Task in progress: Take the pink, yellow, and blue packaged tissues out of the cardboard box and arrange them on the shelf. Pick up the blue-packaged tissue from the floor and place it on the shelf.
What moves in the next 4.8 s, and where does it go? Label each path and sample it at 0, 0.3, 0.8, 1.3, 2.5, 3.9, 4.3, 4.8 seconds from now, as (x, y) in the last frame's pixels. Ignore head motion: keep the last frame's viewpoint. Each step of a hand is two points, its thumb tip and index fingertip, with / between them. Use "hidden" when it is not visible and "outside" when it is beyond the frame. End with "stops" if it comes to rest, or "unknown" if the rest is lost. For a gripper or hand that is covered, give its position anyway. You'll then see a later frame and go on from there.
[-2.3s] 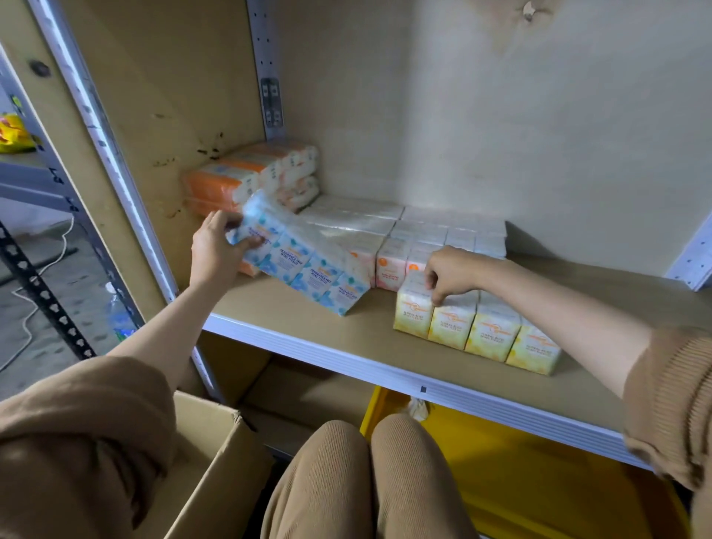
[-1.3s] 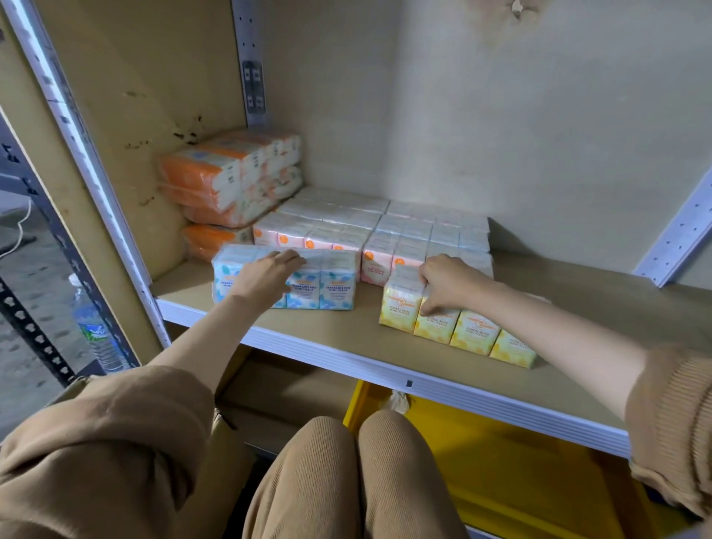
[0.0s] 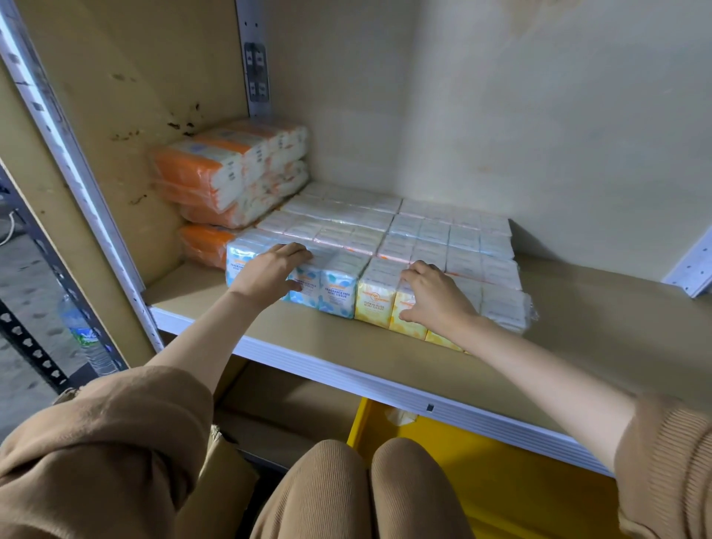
yellow tissue multipack: (439, 302) (441, 305) (439, 312) (449, 317) stops
small blue tissue packet: hidden hidden hidden outside outside outside outside (622, 403)
small blue tissue packet: hidden hidden hidden outside outside outside outside (690, 428)
left hand: (299, 282)/(310, 249) (300, 286)/(309, 251) (342, 293)/(354, 265) (419, 327)/(433, 299) outside outside/(456, 536) outside/(513, 515) (608, 398)/(581, 373)
right hand: (404, 308)/(401, 276) (396, 313)/(401, 280) (445, 313)/(445, 291) (495, 363)/(498, 333) outside outside outside (696, 435)/(698, 434)

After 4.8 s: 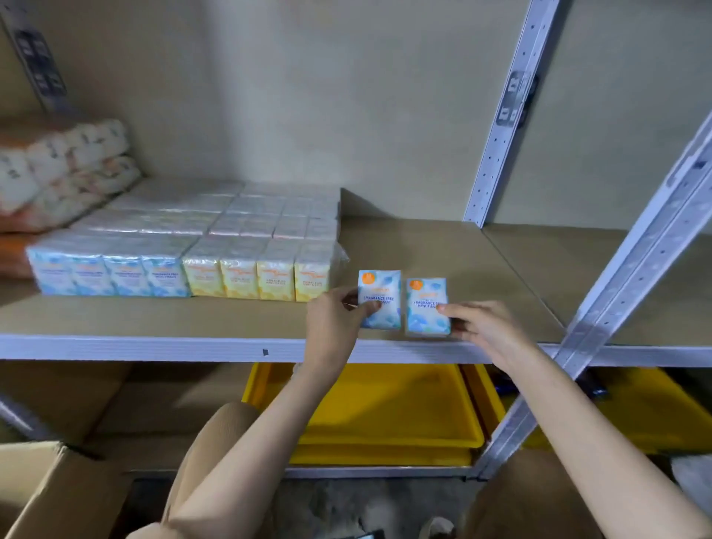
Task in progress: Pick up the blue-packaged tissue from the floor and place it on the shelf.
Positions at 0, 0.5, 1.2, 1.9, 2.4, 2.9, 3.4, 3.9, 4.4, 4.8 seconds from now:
small blue tissue packet: (379, 299) (374, 304) (367, 287) stops
small blue tissue packet: (427, 306) (415, 309) (396, 288) stops
small blue tissue packet: outside outside outside outside outside outside outside (335, 522) (350, 429) (358, 354)
small blue tissue packet: outside outside outside outside outside outside outside (364, 537) (386, 431) (411, 359)
left hand: (375, 300)/(364, 289) (377, 305)/(371, 284) (368, 298)/(375, 281) (379, 325)/(384, 303) (328, 492)/(333, 472) outside outside outside (347, 430)/(334, 422) (352, 352)/(336, 343)
right hand: (436, 311)/(438, 309) (414, 309)/(418, 292) (396, 296)/(395, 279) (395, 323)/(395, 308) (370, 477)/(371, 476) outside outside outside/(376, 538) (390, 438)/(394, 431) (418, 362)/(420, 351)

